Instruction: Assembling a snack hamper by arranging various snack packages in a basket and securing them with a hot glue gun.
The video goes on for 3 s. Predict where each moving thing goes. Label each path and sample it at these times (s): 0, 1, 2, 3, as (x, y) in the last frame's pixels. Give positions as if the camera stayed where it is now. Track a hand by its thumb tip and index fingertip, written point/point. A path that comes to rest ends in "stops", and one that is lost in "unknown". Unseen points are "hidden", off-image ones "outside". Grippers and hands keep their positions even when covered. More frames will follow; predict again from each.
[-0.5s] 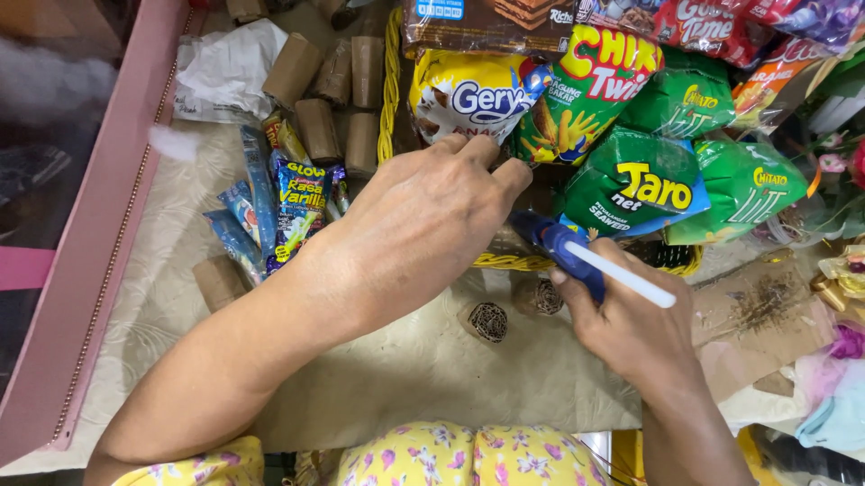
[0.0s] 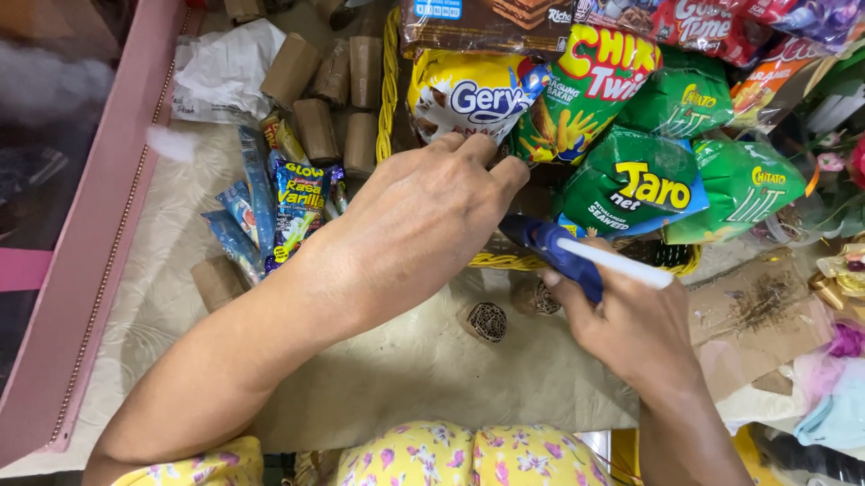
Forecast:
blue hot glue gun: (561, 252) (557, 252) (783, 340) (845, 372)
left hand: (463, 197)/(494, 194) (464, 191)/(491, 197) (481, 199)/(504, 198) (508, 216)/(496, 195)
right hand: (557, 276)/(565, 252) (548, 276)/(568, 255) (762, 375)/(758, 360) (828, 382)/(823, 397)

